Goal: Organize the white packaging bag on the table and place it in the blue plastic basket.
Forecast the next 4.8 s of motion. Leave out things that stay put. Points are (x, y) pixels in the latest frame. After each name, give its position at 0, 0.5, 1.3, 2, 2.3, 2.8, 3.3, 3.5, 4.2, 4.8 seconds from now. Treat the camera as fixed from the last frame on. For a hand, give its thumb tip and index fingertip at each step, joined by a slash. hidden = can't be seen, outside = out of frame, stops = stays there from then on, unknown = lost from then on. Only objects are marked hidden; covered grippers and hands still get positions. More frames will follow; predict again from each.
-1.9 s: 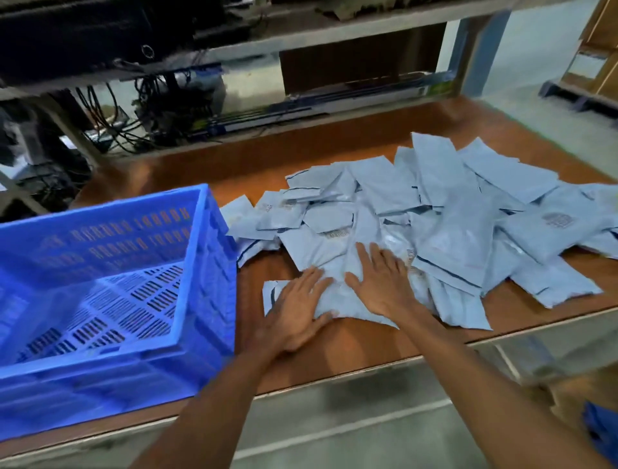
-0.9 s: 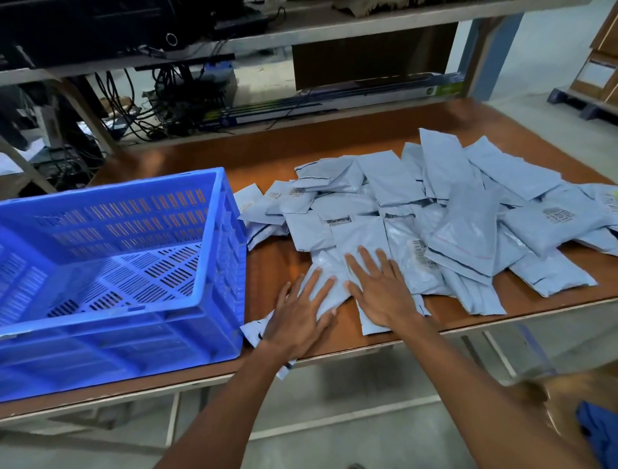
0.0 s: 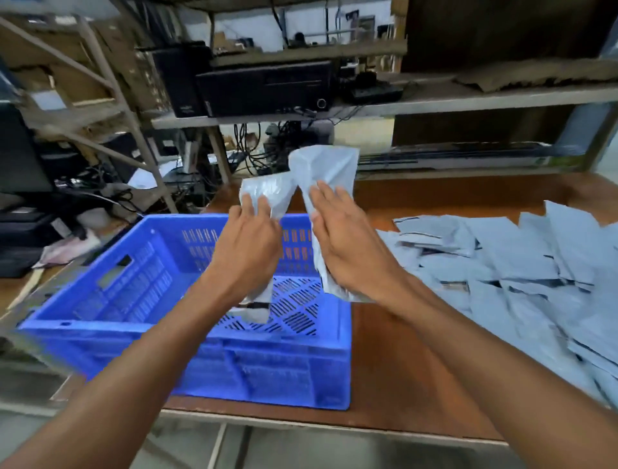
white packaging bag: (259, 242) (255, 312) (266, 306) stops
white packaging bag: (331, 218) (306, 307) stops
white packaging bag: (431, 291) (431, 291) (431, 291) (435, 288) (427, 312) (418, 341) (421, 316) (360, 225) (175, 287) (176, 314)
white packaging bag: hidden (408, 313) (408, 313) (527, 327) (524, 339) (516, 365) (508, 328) (471, 229) (211, 287) (221, 310)
left hand: (267, 231)/(263, 232) (272, 285)/(266, 281) (331, 244)/(326, 216) (430, 322)/(449, 291) (419, 343)/(433, 310) (452, 359)/(442, 321) (454, 315)/(441, 277) (404, 227)/(390, 180) (178, 285)/(191, 278) (183, 323)/(199, 284)
right hand: (316, 211)/(313, 187) (304, 299)/(308, 305) (352, 200)/(346, 192) (486, 349)/(495, 316) (487, 362)/(488, 329) (474, 367)/(475, 332) (493, 338)/(492, 302) (447, 251)/(451, 209) (201, 294)/(210, 286) (204, 324)/(214, 288)

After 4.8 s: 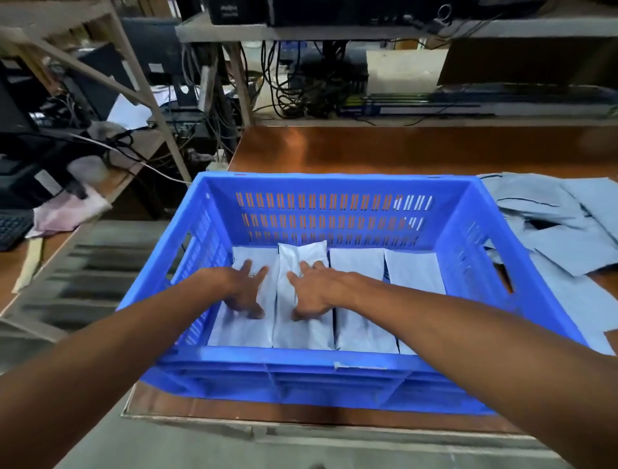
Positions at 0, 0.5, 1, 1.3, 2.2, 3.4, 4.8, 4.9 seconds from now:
white packaging bag: (246, 300) (251, 284) stops
white packaging bag: (304, 295) (304, 282) stops
white packaging bag: (570, 305) (570, 305) (557, 299) (558, 332) (545, 348) (359, 286) stops
white packaging bag: hidden outside outside outside outside (427, 279) (421, 291) (421, 291)
white packaging bag: (572, 248) (572, 248) (572, 248) (572, 248) (572, 248) (572, 248) (594, 285) (603, 302)
left hand: (261, 312)/(266, 262) (502, 213)/(492, 176) (591, 333)/(570, 293) (590, 378)/(566, 341) (579, 362)/(569, 325) (388, 285)/(378, 275) (582, 309)/(546, 273) (592, 335)/(553, 297)
right hand: (292, 313)/(289, 267) (549, 172)/(530, 161) outside/(596, 306) outside (616, 370)/(607, 329) (417, 307)/(405, 290) (601, 312)/(599, 312) outside

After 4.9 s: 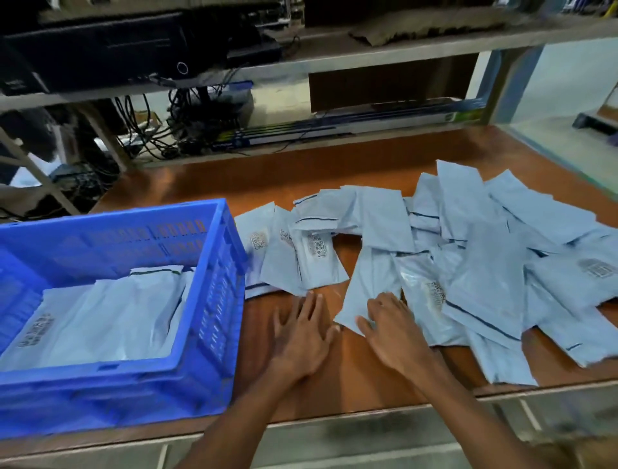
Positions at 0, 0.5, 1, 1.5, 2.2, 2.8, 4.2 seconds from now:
white packaging bag: (319, 253) (322, 256) (302, 319) (302, 327) (18, 264) (12, 334) (21, 329)
white packaging bag: (369, 290) (374, 307) (367, 333) (367, 324) (104, 237) (83, 317) (74, 317)
left hand: (337, 323)/(321, 293) (337, 283)/(325, 257) (320, 333)/(310, 309) (314, 337)/(310, 315) (35, 258)/(33, 231) (32, 342)/(45, 302) (298, 286)/(283, 256)
right hand: (361, 313)/(370, 315) (359, 320)/(362, 294) (342, 346)/(351, 313) (352, 330)/(355, 313) (77, 243)/(95, 215) (56, 338)/(68, 320) (307, 257)/(310, 238)

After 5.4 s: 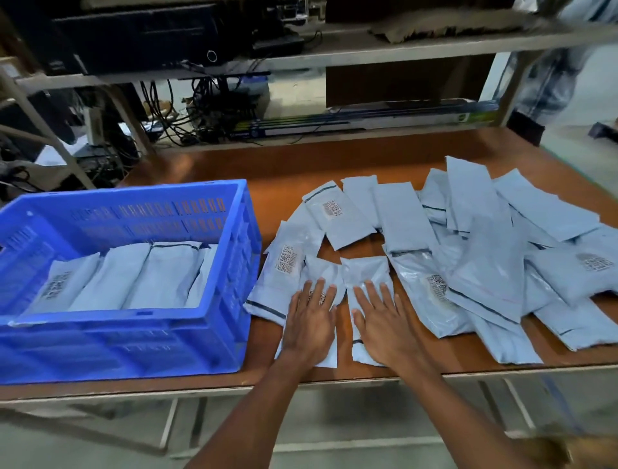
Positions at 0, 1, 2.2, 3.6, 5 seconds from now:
white packaging bag: (314, 309) (128, 258) (150, 275) (150, 275) hidden
white packaging bag: (370, 305) (174, 257) (200, 274) (200, 274) hidden
white packaging bag: (282, 269) (282, 269) (278, 270) (293, 314) (152, 273)
white packaging bag: (338, 215) (338, 215) (330, 212) (361, 297) (199, 270)
left hand: (333, 308)/(332, 292) (143, 245)/(147, 248) (312, 270)/(301, 253) (308, 311)/(309, 291) (164, 280)/(166, 255)
right hand: (361, 310)/(359, 282) (170, 255)/(177, 256) (327, 249)/(336, 239) (350, 310)/(348, 280) (183, 300)/(197, 275)

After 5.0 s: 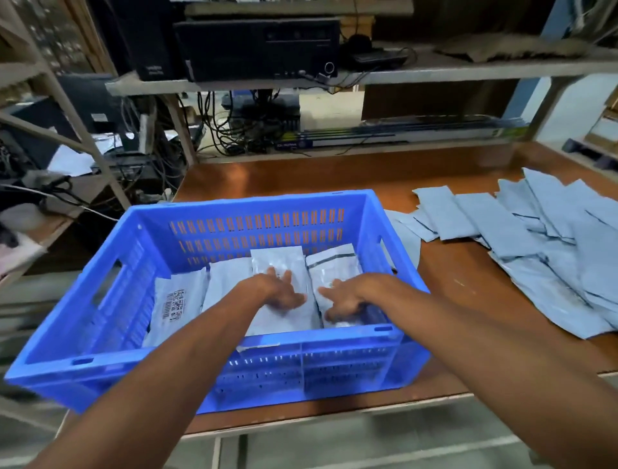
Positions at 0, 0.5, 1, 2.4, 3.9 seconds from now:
white packaging bag: (336, 282) (353, 282) (353, 282) (353, 282) hidden
white packaging bag: (406, 240) (406, 241) (406, 242) (440, 199) (281, 284)
white packaging bag: (550, 293) (543, 288) (536, 283) (506, 213) (339, 285)
left hand: (304, 294)/(287, 268) (458, 237)/(440, 212) (431, 272)/(408, 252) (478, 209)/(457, 181) (389, 229)/(378, 203)
right hand: (327, 315)/(321, 288) (480, 237)/(472, 235) (520, 293)/(528, 272) (502, 212)/(488, 185) (440, 202)/(430, 200)

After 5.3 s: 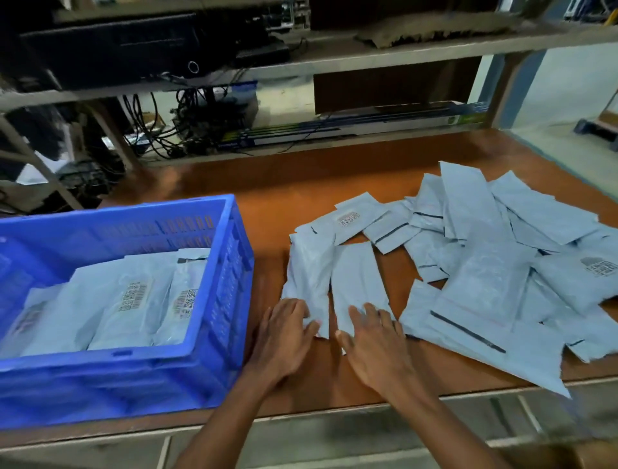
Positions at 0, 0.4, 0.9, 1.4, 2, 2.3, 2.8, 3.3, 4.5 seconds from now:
white packaging bag: (309, 278) (306, 291) (298, 287) (63, 144) (27, 310) (26, 309) (32, 302) stops
white packaging bag: (359, 287) (359, 300) (356, 294) (185, 190) (64, 303) (90, 303) (80, 293) stops
white packaging bag: (343, 220) (343, 220) (343, 220) (343, 220) (343, 220) (343, 220) (343, 220) (338, 222) (297, 297)
white packaging bag: (483, 287) (483, 287) (483, 287) (483, 287) (483, 287) (483, 287) (483, 287) (486, 285) (361, 319)
left hand: (317, 318)/(309, 316) (330, 302)/(324, 275) (308, 298)/(313, 282) (60, 170)/(72, 139) (20, 313)/(43, 299) (30, 337)/(47, 293) (169, 228)/(175, 202) (351, 253)/(342, 225) (316, 303)/(309, 282)
right hand: (341, 328)/(351, 303) (340, 307)/(347, 280) (349, 300)/(350, 274) (159, 196)/(172, 168) (36, 307)/(52, 300) (54, 341)/(79, 297) (192, 209)/(192, 199) (443, 287)/(466, 264) (341, 309)/(347, 281)

